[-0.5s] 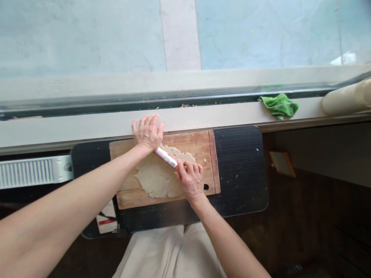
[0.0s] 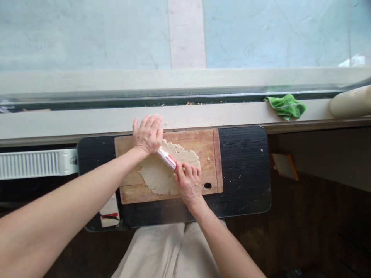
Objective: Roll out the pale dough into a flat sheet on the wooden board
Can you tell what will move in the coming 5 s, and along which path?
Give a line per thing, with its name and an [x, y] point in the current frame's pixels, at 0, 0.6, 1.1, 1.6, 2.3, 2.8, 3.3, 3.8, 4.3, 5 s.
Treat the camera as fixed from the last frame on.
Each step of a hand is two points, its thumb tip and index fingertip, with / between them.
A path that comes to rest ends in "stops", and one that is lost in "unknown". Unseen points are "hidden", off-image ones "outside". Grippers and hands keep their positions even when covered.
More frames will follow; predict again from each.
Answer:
wooden rolling pin with label: [168, 161] [172, 157] [171, 157] [170, 155] [173, 153] [161, 160] [162, 150] [163, 151] [163, 154] [161, 163]
left hand: [163, 130]/[163, 117] [168, 124]/[166, 113] [166, 123]/[164, 113] [163, 121]/[163, 114] [168, 114]/[169, 109] [147, 157]/[151, 146] [152, 144]/[147, 132] [151, 146]/[149, 132] [151, 148]/[149, 133] [155, 168]/[158, 158]
right hand: [177, 174]/[179, 162] [178, 172]/[181, 160] [178, 170]/[181, 159] [177, 169]/[180, 158] [179, 166]/[183, 156] [181, 163]/[177, 158] [180, 133]/[179, 132] [181, 139]/[180, 136] [181, 141]/[180, 139] [188, 150]/[185, 144]

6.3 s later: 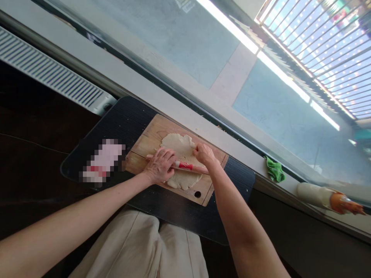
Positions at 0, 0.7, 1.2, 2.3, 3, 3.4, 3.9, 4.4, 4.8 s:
wooden rolling pin with label: [177, 164] [178, 153] [179, 153] [173, 148] [170, 149] [171, 156] [171, 162] stops
left hand: [173, 169]/[178, 162] [173, 157]/[176, 151] [178, 158]/[178, 145] [171, 153]/[174, 146] [170, 153]/[171, 139] [171, 163]/[173, 148] [170, 170]/[177, 158] [174, 150]/[173, 143] [176, 155]/[176, 142]
right hand: [196, 151]/[196, 154] [208, 148]/[205, 150] [196, 136]/[194, 129] [194, 129]/[193, 122] [188, 135]/[188, 126] [192, 148]/[194, 139] [196, 165]/[197, 154] [201, 152]/[200, 146] [199, 154]/[198, 148]

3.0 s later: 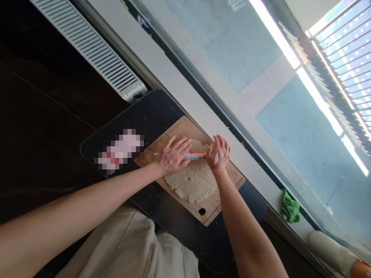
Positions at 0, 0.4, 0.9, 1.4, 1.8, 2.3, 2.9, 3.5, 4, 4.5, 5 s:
wooden rolling pin with label: [189, 156] [188, 164] [187, 171] [189, 167] [189, 170] [191, 168] [186, 182] stops
left hand: [189, 161]/[194, 146] [187, 172]/[194, 156] [185, 180]/[195, 169] [194, 158]/[194, 150] [195, 164]/[198, 151] [196, 163]/[199, 150] [183, 187]/[190, 179] [184, 187]/[190, 178] [183, 186]/[190, 178] [189, 188]/[193, 177] [206, 180]/[214, 168]
right hand: [212, 146]/[214, 136] [213, 161]/[216, 151] [212, 181]/[216, 169] [221, 167]/[221, 161] [218, 170]/[217, 162] [217, 168]/[217, 160] [219, 173]/[217, 172] [215, 169]/[213, 173] [215, 166]/[214, 166] [220, 177]/[219, 175] [217, 177]/[215, 179]

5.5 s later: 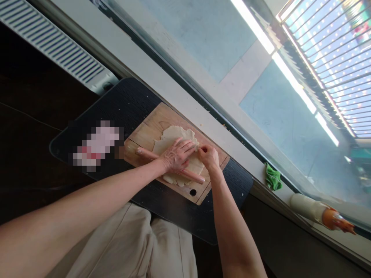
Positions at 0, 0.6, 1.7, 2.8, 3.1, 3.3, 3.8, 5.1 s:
wooden rolling pin with label: [170, 165] [170, 165] [174, 154] [172, 157] [172, 149] [173, 156] [173, 156] [175, 154]
left hand: [190, 160]/[197, 150] [189, 159]/[197, 150] [171, 154]/[172, 149] [174, 160]/[178, 146] [177, 153]/[177, 136] [175, 160]/[179, 144] [176, 156]/[177, 141] [178, 158]/[181, 141]
right hand: [200, 150]/[198, 152] [197, 152]/[194, 154] [192, 154]/[192, 151] [197, 142]/[195, 136] [195, 131]/[194, 125] [195, 143]/[194, 136] [194, 143]/[194, 137] [195, 140]/[195, 132]

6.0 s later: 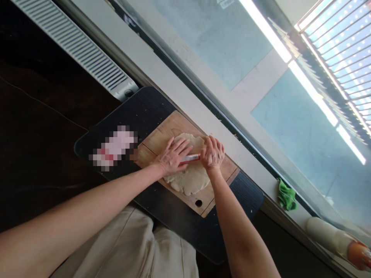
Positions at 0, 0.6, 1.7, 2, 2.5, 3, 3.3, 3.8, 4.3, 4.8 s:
wooden rolling pin with label: [186, 159] [187, 163] [205, 155] [207, 155] [209, 151] [208, 151] [203, 156] [208, 149] [228, 183] [226, 182]
left hand: [190, 164]/[194, 148] [190, 167]/[197, 154] [211, 132]/[210, 127] [213, 136]/[214, 130] [216, 135]/[216, 128] [214, 138]/[217, 130] [207, 144]/[211, 137] [204, 128]/[207, 126] [194, 148]/[186, 145] [191, 156]/[185, 154]
right hand: [206, 147]/[207, 137] [208, 153]/[207, 144] [219, 168]/[220, 166] [222, 168]/[224, 162] [225, 165]/[232, 158] [222, 165]/[229, 158] [214, 169]/[220, 161] [213, 169]/[215, 164] [220, 202]/[222, 200] [219, 198]/[226, 192]

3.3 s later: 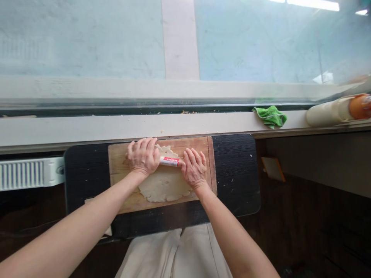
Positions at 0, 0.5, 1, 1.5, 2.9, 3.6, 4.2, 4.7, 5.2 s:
wooden rolling pin with label: [164, 161] [160, 153] [207, 158] [204, 159] [205, 163] stops
pale dough sheet: [164, 175] [164, 175] [165, 174] [166, 175] [161, 178] [163, 175] [167, 174] [165, 182] [163, 187]
left hand: [158, 148]/[158, 138] [132, 144]/[136, 137] [151, 163]/[143, 166] [152, 173]/[150, 174] [151, 179]/[153, 175] [160, 178]/[158, 173] [168, 178]/[163, 174] [153, 182]/[157, 175] [148, 182]/[153, 177]
right hand: [184, 161]/[184, 150] [182, 163]/[180, 157] [213, 178]/[214, 175] [209, 177]/[212, 167] [174, 184]/[174, 178] [173, 183]/[172, 177] [175, 180]/[175, 176] [177, 185]/[176, 182] [176, 190]/[175, 186]

